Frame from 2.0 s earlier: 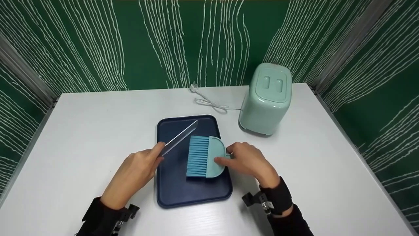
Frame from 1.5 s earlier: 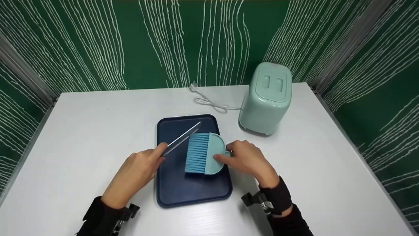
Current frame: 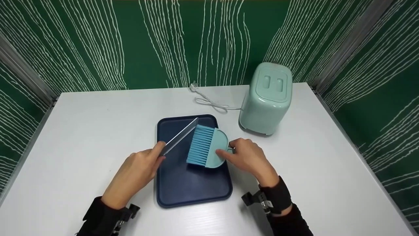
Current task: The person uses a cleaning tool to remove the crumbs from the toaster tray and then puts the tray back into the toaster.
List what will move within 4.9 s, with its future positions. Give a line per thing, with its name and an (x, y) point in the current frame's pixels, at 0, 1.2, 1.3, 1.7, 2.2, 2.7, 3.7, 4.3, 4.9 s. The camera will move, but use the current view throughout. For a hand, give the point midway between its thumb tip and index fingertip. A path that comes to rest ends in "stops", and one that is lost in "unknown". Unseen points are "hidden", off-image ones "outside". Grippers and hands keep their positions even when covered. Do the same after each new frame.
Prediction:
light blue hand brush: (214, 148) (214, 148) (213, 149) (201, 162) (197, 171) (193, 171) (205, 156) (213, 148) (196, 175)
right hand: (234, 154) (233, 154) (232, 154) (221, 164) (218, 171) (215, 172) (226, 160) (232, 154) (218, 174)

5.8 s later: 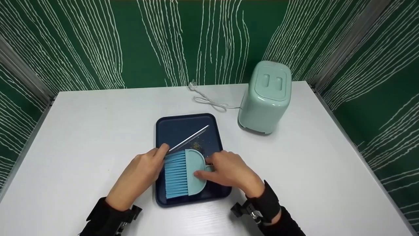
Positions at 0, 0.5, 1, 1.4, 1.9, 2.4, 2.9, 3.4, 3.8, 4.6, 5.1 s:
light blue hand brush: (192, 172) (194, 165) (204, 154) (209, 148) (212, 142) (215, 144) (215, 144) (222, 142) (235, 146) (268, 157) (293, 157)
metal toaster crumb tray: (187, 141) (185, 139) (183, 137) (177, 134) (178, 134) (181, 134) (178, 134) (176, 133) stops
right hand: (213, 173) (216, 166) (224, 158) (229, 153) (230, 149) (234, 150) (233, 149) (240, 145) (252, 149) (282, 160) (308, 163)

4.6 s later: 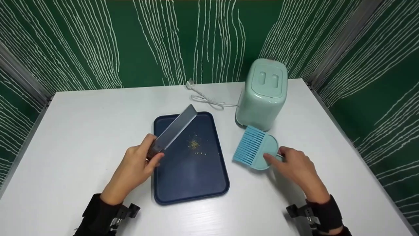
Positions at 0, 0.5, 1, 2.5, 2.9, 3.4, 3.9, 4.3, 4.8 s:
light blue hand brush: (263, 151) (289, 152) (298, 153) stops
metal toaster crumb tray: (173, 132) (172, 131) (172, 130) (178, 133) (181, 132) (183, 133) (191, 139) (195, 142) (200, 145)
left hand: (171, 149) (171, 149) (173, 149) (179, 148) (179, 147) (180, 149) (188, 155) (193, 158) (200, 162)
right hand: (279, 157) (305, 159) (314, 161) (311, 157) (298, 149) (271, 140) (239, 146) (214, 156) (205, 164)

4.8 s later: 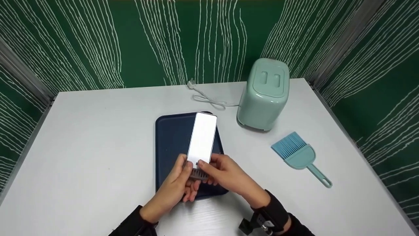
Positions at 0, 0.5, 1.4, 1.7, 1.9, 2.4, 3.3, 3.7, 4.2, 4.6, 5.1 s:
metal toaster crumb tray: (202, 144) (203, 146) (218, 146) (231, 147) (237, 148) (251, 152) (257, 156) (255, 152) (254, 151) (254, 150) (253, 145)
left hand: (202, 162) (206, 164) (205, 153) (212, 139) (220, 128) (241, 109) (277, 94) (280, 97) stops
right hand: (207, 164) (206, 165) (224, 161) (235, 162) (243, 163) (255, 166) (261, 169) (260, 167) (259, 166) (258, 163) (258, 155)

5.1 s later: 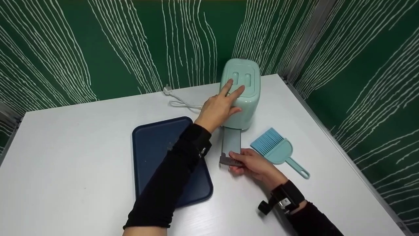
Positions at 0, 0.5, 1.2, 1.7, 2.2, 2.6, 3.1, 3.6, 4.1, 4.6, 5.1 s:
metal toaster crumb tray: (231, 146) (230, 142) (229, 139) (230, 137) (231, 135) (231, 134) (231, 132) stops
right hand: (237, 155) (236, 148) (237, 144) (240, 142) (239, 143) (239, 142) (239, 140) (239, 136) stops

